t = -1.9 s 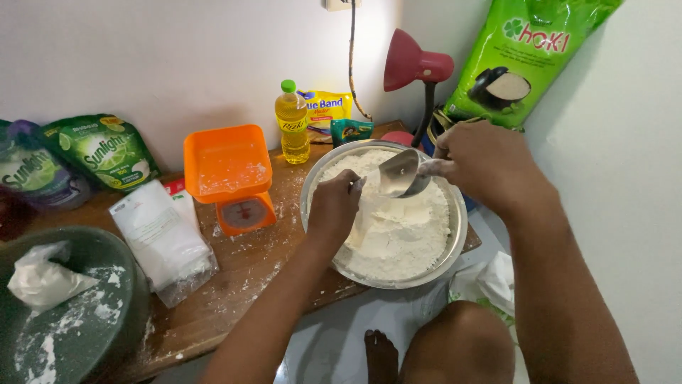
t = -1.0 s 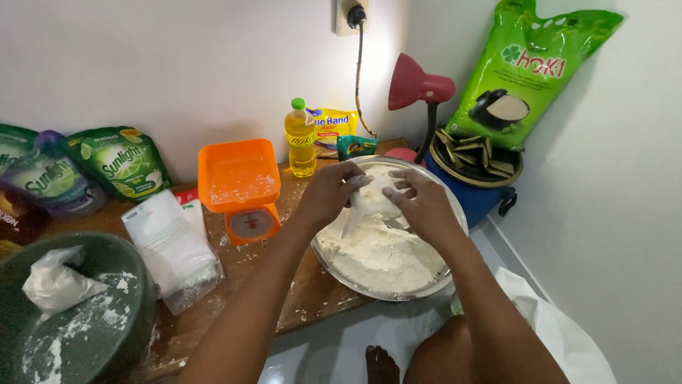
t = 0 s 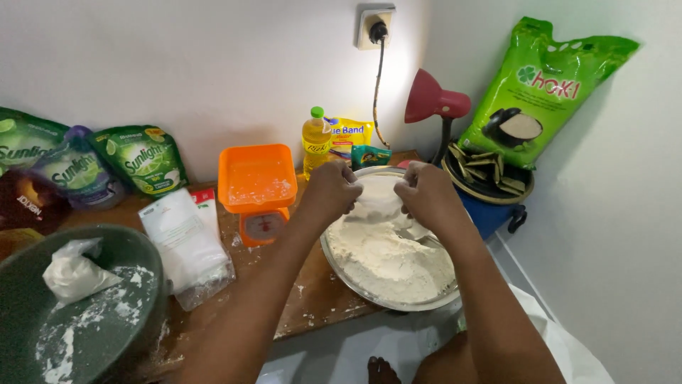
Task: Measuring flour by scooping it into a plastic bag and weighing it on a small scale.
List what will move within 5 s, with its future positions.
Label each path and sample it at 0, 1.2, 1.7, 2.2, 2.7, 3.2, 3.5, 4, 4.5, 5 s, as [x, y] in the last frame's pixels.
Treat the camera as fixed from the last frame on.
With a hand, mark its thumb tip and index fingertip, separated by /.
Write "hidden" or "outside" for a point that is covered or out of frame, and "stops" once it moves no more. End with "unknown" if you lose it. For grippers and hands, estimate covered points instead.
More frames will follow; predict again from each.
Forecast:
open clear plastic bag of flour: [376, 198] [256, 171] [255, 169] [256, 170] [256, 169] [256, 169] [256, 171] [281, 155] [359, 180] [378, 212]
left hand: [360, 186]/[354, 185] [237, 159]/[233, 163] [238, 156]/[234, 166] [238, 156]/[236, 164] [236, 155]/[235, 161] [237, 155]/[236, 161] [241, 155]/[236, 161] [264, 147]/[259, 147] [344, 171]/[342, 174] [371, 205]/[365, 214]
right hand: [399, 186]/[402, 193] [273, 150]/[278, 152] [261, 138]/[276, 147] [266, 138]/[276, 149] [265, 139]/[276, 151] [265, 139]/[276, 150] [270, 150]/[275, 155] [295, 132]/[293, 134] [380, 180]/[379, 175] [392, 198]/[386, 205]

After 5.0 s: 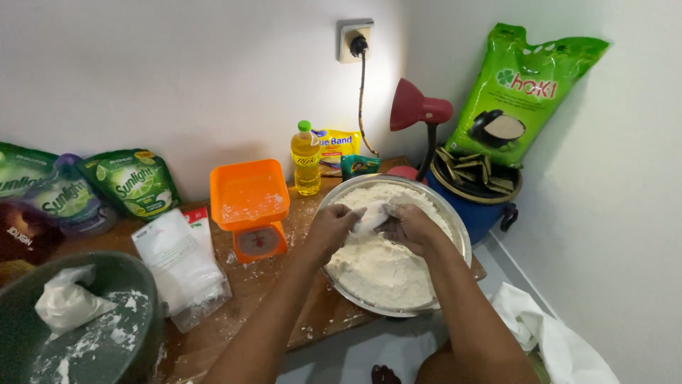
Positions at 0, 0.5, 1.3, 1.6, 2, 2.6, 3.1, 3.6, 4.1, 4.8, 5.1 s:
metal flour scoop: [405, 235] [415, 233] [430, 221] [432, 224] [410, 226] [398, 215] [447, 247] [441, 242] [408, 222] [431, 214] [411, 230]
left hand: [363, 214]/[357, 223] [362, 217]/[355, 228] [360, 213]/[357, 220] [367, 213]/[364, 215] [368, 219]/[366, 218] [365, 214]/[363, 215] [362, 214]/[362, 217] [363, 212]/[362, 215] [365, 214]/[364, 215] [356, 210]/[360, 212] [357, 208]/[359, 209]
right hand: [383, 205]/[377, 212] [438, 242]/[441, 243] [447, 228]/[447, 223] [457, 226]/[449, 224] [433, 223]/[432, 222] [423, 201]/[429, 208] [463, 240]/[472, 244] [463, 243]/[462, 241] [431, 220]/[431, 217] [452, 212]/[457, 214] [429, 244]/[429, 238]

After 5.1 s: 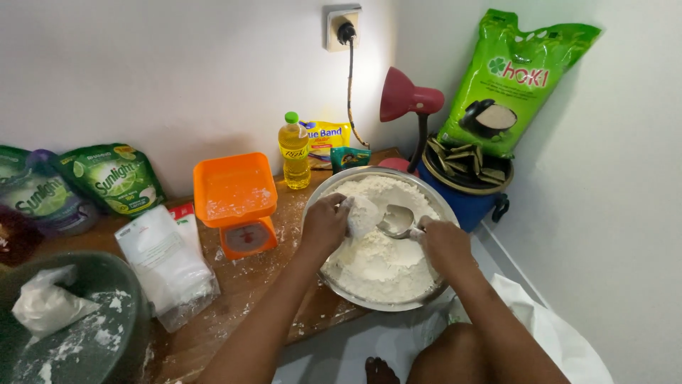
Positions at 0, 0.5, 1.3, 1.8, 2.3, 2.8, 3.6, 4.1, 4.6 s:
metal flour scoop: [402, 223] [370, 234] stops
open clear plastic bag of flour: [362, 218] [364, 217] [359, 226] [356, 231] [359, 226] [366, 220] [317, 186] [237, 175] [236, 183]
left hand: [346, 202]/[349, 203] [354, 199]/[355, 201] [349, 221]/[337, 215] [342, 228]/[333, 224] [342, 215]/[339, 215] [352, 208]/[349, 215] [298, 168]/[297, 174] [212, 162]/[217, 168] [211, 172]/[212, 176]
right hand: [420, 236]/[420, 230] [379, 203]/[376, 202] [381, 211]/[382, 207] [374, 217]/[375, 204] [378, 212]/[374, 215] [385, 203]/[382, 208] [341, 161]/[339, 165] [256, 148]/[254, 152] [254, 157]/[253, 160]

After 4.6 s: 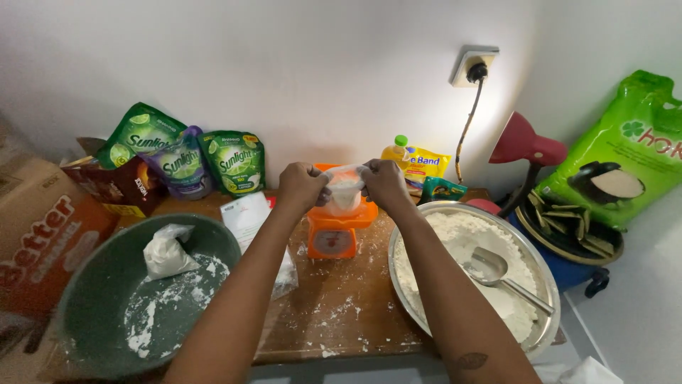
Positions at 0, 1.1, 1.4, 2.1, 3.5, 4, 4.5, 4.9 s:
metal flour scoop: [494, 273] [494, 273] [494, 273] [494, 273] [541, 277] [569, 271] [527, 266] [516, 256]
open clear plastic bag of flour: [344, 191] [350, 189] [398, 183] [449, 265] [453, 261] [454, 261] [451, 264] [449, 264]
left hand: [329, 177]/[327, 180] [339, 169]/[335, 176] [387, 167]/[378, 171] [438, 253]/[432, 259] [440, 252]/[429, 253] [437, 252]/[432, 253] stops
right hand: [364, 171]/[361, 173] [370, 174]/[365, 180] [417, 163]/[411, 172] [478, 254]/[473, 253] [543, 282]/[543, 285] [582, 292]/[570, 281] [534, 271]/[533, 267] [521, 261]/[529, 259]

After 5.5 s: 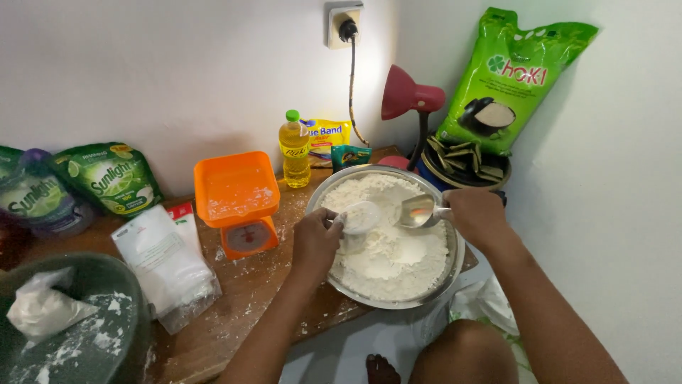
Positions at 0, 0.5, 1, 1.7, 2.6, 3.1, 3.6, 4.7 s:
metal flour scoop: [422, 212] [425, 211] [398, 216] [386, 207] [394, 224] stops
open clear plastic bag of flour: [359, 223] [361, 223] [359, 225] [354, 222] [360, 220] [357, 221] [356, 228] [336, 187]
left hand: [342, 219]/[340, 219] [343, 220]/[340, 217] [341, 219]/[342, 219] [341, 217]/[342, 220] [340, 220]/[338, 218] [337, 212]/[337, 215] [336, 219]/[334, 222] [308, 181]/[307, 182]
right hand: [440, 215]/[444, 209] [446, 218]/[448, 215] [427, 222]/[427, 216] [412, 200]/[417, 196] [384, 214]/[381, 207] [377, 206]/[378, 206] [382, 214]/[378, 216] [363, 167]/[360, 170]

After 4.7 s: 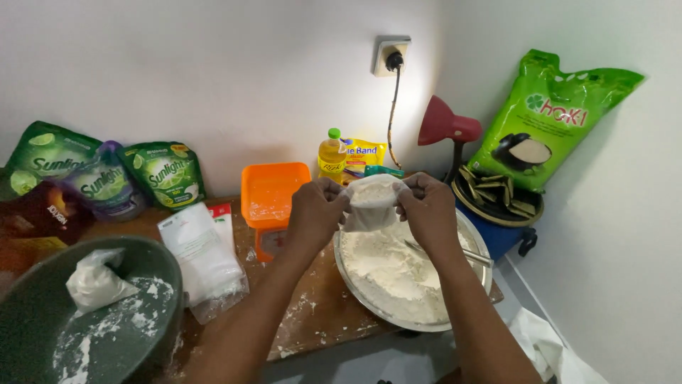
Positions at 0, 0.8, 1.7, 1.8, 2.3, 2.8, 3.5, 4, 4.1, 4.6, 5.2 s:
metal flour scoop: [426, 250] [426, 250] [426, 250] [426, 250] [426, 250] [426, 250] [426, 250] [443, 242] [441, 242] [449, 242] [445, 257]
open clear plastic bag of flour: [372, 203] [276, 182] [277, 184] [278, 184] [278, 183] [279, 184] [380, 224] [394, 254] stops
left hand: [347, 194]/[345, 195] [252, 170]/[254, 173] [258, 174]/[253, 178] [258, 172]/[254, 177] [258, 170]/[255, 174] [261, 175]/[261, 178] [361, 210]/[361, 215] [376, 241]/[372, 246] [375, 241]/[373, 247] [377, 239]/[373, 244] [377, 236]/[376, 240]
right hand: [400, 186]/[396, 189] [301, 167]/[298, 169] [296, 170]/[302, 168] [295, 167]/[301, 167] [296, 162]/[303, 164] [297, 169]/[299, 172] [403, 210]/[400, 213] [459, 245]/[463, 234] [451, 249]/[459, 247] [462, 252]/[464, 247] [475, 264]/[471, 257]

